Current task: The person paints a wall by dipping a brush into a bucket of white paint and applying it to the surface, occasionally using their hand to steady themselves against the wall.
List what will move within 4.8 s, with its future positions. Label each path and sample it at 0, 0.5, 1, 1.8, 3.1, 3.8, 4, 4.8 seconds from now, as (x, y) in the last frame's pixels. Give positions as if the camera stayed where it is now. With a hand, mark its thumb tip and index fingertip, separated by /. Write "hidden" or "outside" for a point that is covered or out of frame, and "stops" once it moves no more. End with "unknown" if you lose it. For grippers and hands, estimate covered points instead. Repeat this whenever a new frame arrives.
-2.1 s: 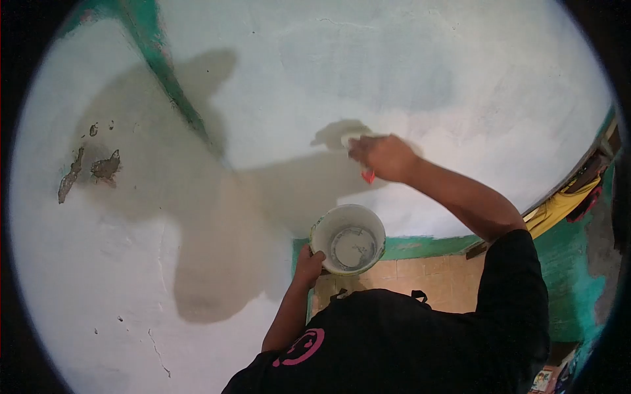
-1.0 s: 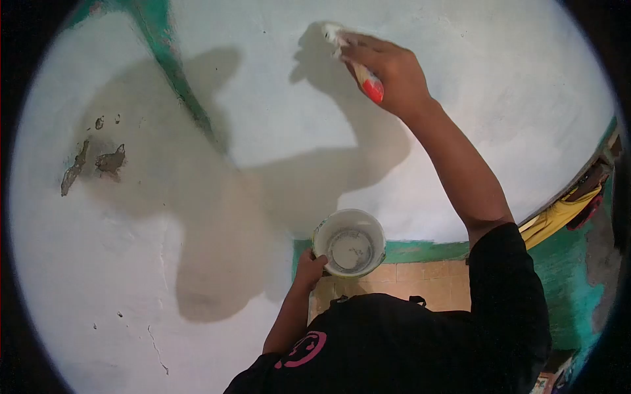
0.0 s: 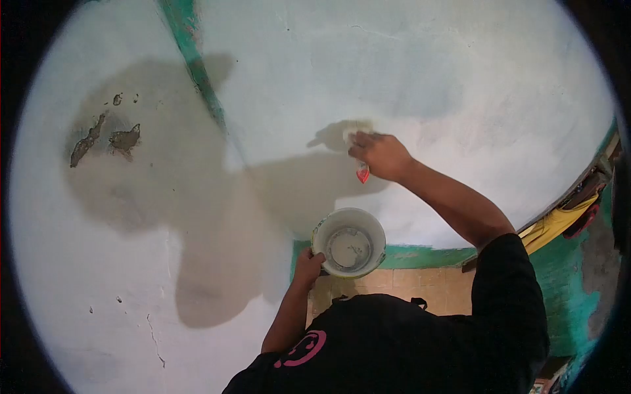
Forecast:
white paint bucket with yellow handle: (348, 242) (358, 236) (374, 232) (355, 232) (341, 231) (344, 234) (341, 236) (347, 238)
paintbrush with red-tipped handle: (361, 148) (366, 223) (376, 227) (397, 207) (353, 133) (355, 150) (371, 97) (415, 84)
left hand: (323, 256)/(323, 249) (329, 249)/(328, 240) (351, 243)/(350, 237) (331, 248)/(329, 243) (319, 247)/(317, 243) (322, 249)/(321, 246) stops
right hand: (364, 155)/(355, 147) (364, 234)/(366, 223) (369, 240)/(376, 231) (415, 197)/(405, 198) (363, 148)/(353, 135) (369, 165)/(359, 153) (380, 108)/(371, 92) (413, 98)/(412, 81)

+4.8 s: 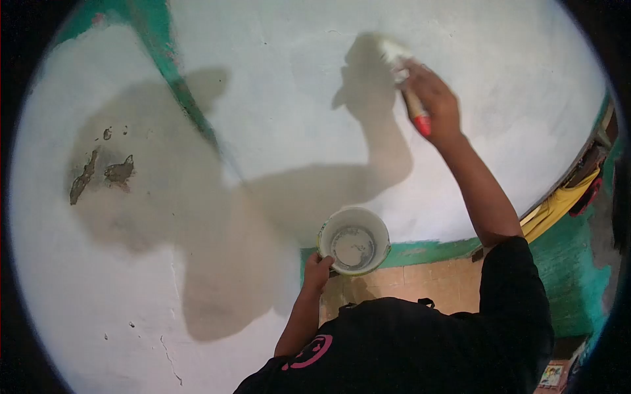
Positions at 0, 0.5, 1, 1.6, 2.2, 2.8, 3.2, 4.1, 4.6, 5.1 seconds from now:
white paint bucket with yellow handle: (353, 241) (349, 242) (350, 239) (357, 240) (370, 235) (376, 240) (366, 240) (325, 250) (337, 250) (335, 255)
paintbrush with red-tipped handle: (405, 83) (387, 106) (373, 161) (394, 166) (379, 229) (411, 226) (404, 233) (361, 249) (368, 253) (375, 252)
left hand: (331, 258)/(330, 253) (329, 259)/(327, 254) (328, 257)/(326, 251) (332, 254)/(331, 250) (350, 249)/(347, 243) (352, 253)/(350, 248) (344, 255)/(341, 250) (306, 269)/(304, 264) (319, 266)/(316, 263) (321, 268)/(319, 265)
right hand: (404, 97)/(402, 80) (388, 115)/(389, 103) (372, 169)/(371, 159) (389, 168)/(392, 162) (376, 234)/(376, 227) (429, 215)/(418, 218) (428, 221)/(414, 226) (390, 248)/(370, 247) (379, 262)/(378, 268) (376, 254)/(373, 263)

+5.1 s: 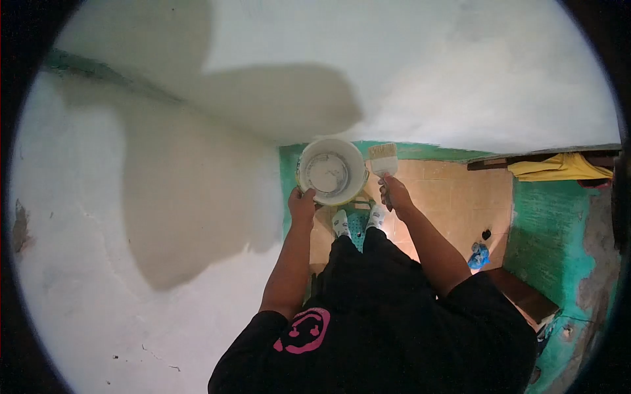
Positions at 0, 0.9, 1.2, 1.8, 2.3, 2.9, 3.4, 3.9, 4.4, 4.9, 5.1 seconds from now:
paintbrush with red-tipped handle: (385, 169) (372, 136) (372, 125) (365, 136) (364, 131) (385, 127) (361, 149) (381, 128) (368, 137) (367, 140) (364, 148)
right hand: (385, 174)/(380, 184) (370, 136)/(368, 149) (374, 132)/(367, 142) (366, 136)/(362, 147) (368, 133)/(363, 144) (389, 137)/(381, 146) (361, 149)/(357, 161) (383, 136)/(377, 145) (369, 138)/(366, 150) (367, 143)/(369, 155) (364, 148)/(363, 160)

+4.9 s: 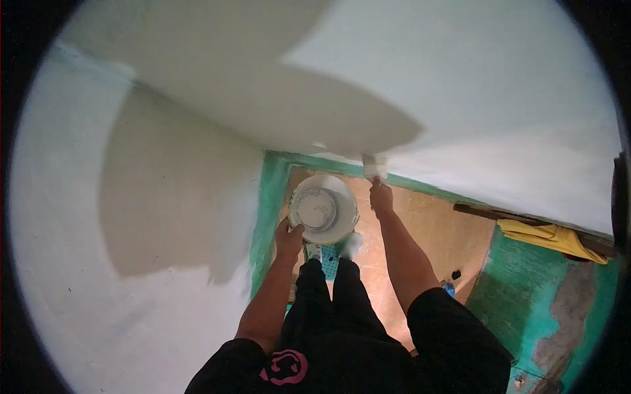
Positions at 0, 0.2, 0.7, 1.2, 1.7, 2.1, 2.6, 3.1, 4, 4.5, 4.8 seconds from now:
white paint bucket with yellow handle: (322, 210) (323, 212) (323, 214) (324, 216) (330, 228) (338, 246) (356, 261) (355, 256) (357, 245) (352, 243) (350, 263)
paintbrush with red-tipped handle: (376, 171) (370, 180) (414, 167) (391, 168) (505, 217) (400, 259) (418, 303) (420, 335) (437, 209) (512, 211) (443, 207)
left hand: (301, 227)/(298, 218) (300, 228)/(297, 220) (301, 229)/(297, 219) (301, 230)/(298, 220) (300, 242)/(297, 233) (300, 252)/(299, 240) (306, 267)/(308, 250) (304, 258)/(307, 242) (316, 251)/(313, 235) (311, 253)/(311, 237) (306, 270)/(310, 251)
right hand: (374, 176)/(372, 189) (369, 181)/(364, 194) (413, 180)/(401, 186) (395, 173)/(383, 185) (503, 234)/(482, 234) (403, 297)/(396, 283) (409, 341)/(427, 307) (400, 377)/(409, 344) (433, 218)/(435, 219) (508, 238)/(501, 230) (441, 223)/(437, 227)

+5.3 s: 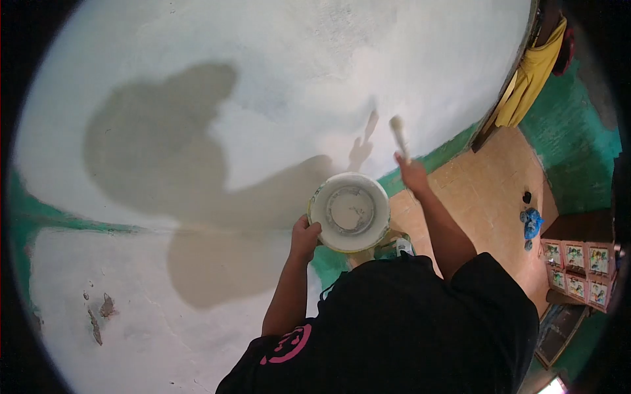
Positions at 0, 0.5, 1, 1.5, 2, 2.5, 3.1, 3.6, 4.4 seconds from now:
white paint bucket with yellow handle: (349, 212) (354, 205) (343, 209) (339, 206) (335, 217) (348, 227) (332, 230) (322, 235) (323, 236)
paintbrush with red-tipped handle: (400, 139) (390, 163) (385, 175) (383, 173) (375, 170) (384, 138) (391, 139) (384, 136) (385, 142)
left hand: (319, 226)/(320, 216) (320, 215)/(315, 211) (305, 207)/(297, 216) (315, 198)/(323, 206) (362, 179)/(347, 155) (310, 161)/(339, 156) (295, 178)/(317, 171) (313, 180)/(331, 181) (314, 181)/(323, 183)
right hand: (395, 155)/(404, 173) (382, 178)/(369, 180) (370, 186)/(358, 183) (365, 183)/(356, 183) (360, 185)/(351, 186) (392, 151)/(389, 163) (392, 145)/(400, 153) (388, 146)/(394, 153) (388, 144)/(394, 151)

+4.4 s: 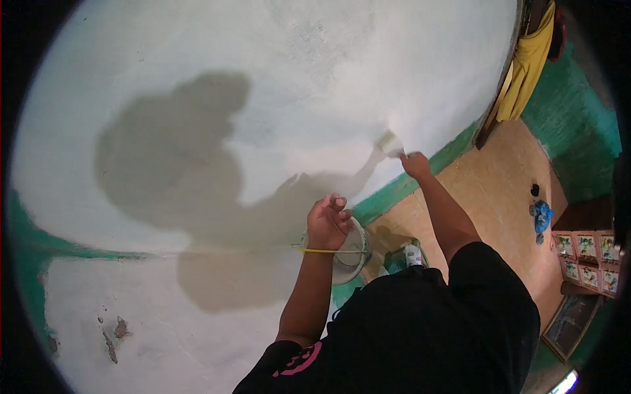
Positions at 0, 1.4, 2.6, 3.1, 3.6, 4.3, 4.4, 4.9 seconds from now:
white paint bucket with yellow handle: (338, 250) (340, 239) (344, 249) (329, 249) (299, 251) (244, 242) (240, 244) (227, 251)
paintbrush with red-tipped handle: (394, 148) (385, 122) (389, 116) (386, 138) (368, 108) (302, 159) (282, 165) (215, 215)
left hand: (325, 196)/(335, 198) (333, 193)/(339, 194) (332, 200)/(332, 200) (313, 201)/(313, 200) (268, 199)/(257, 193) (210, 185)/(166, 204) (203, 187)/(161, 205) (195, 189)/(159, 203)
right hand: (398, 150)/(405, 156) (396, 133)/(399, 137) (397, 127)/(401, 129) (392, 148)/(400, 152) (381, 122)/(387, 130) (327, 171)/(326, 168) (313, 178)/(308, 173) (249, 238)/(234, 216)

